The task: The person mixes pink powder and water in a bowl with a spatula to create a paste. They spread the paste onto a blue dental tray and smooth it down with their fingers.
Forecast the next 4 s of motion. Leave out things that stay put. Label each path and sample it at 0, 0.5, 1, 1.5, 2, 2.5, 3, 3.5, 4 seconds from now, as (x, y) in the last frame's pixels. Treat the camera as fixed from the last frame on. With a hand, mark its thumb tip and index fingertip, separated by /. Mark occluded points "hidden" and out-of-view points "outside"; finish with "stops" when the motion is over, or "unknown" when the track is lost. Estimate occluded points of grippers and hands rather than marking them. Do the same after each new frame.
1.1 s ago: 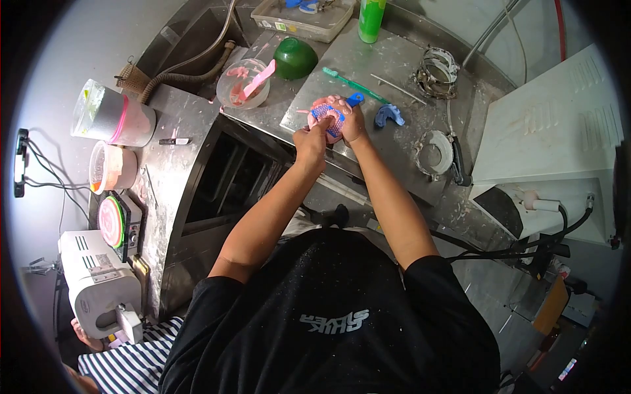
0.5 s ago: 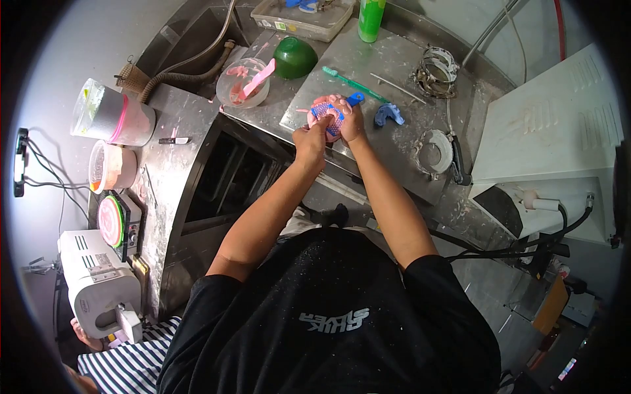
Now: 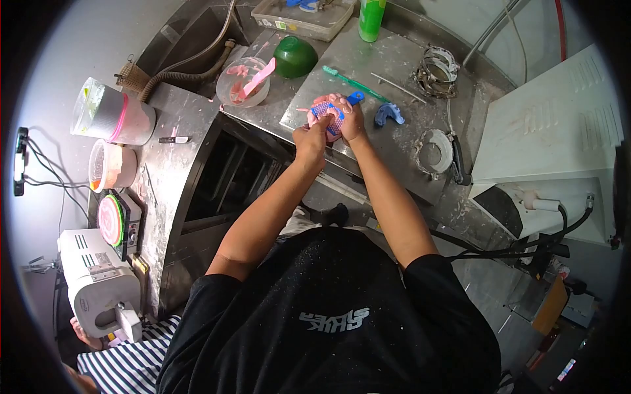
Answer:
blue dental tray with pink paste and blue cast: (327, 116) (327, 116) (327, 116) (328, 116) (328, 116) (314, 126) (282, 150) (274, 207) (267, 238)
left hand: (329, 113)/(328, 119) (328, 115)/(327, 119) (327, 115)/(328, 120) (327, 115)/(328, 119) (327, 115)/(328, 120) (297, 120)/(316, 113) (270, 134)/(321, 134) (267, 201)/(317, 207) (241, 228)/(311, 254)

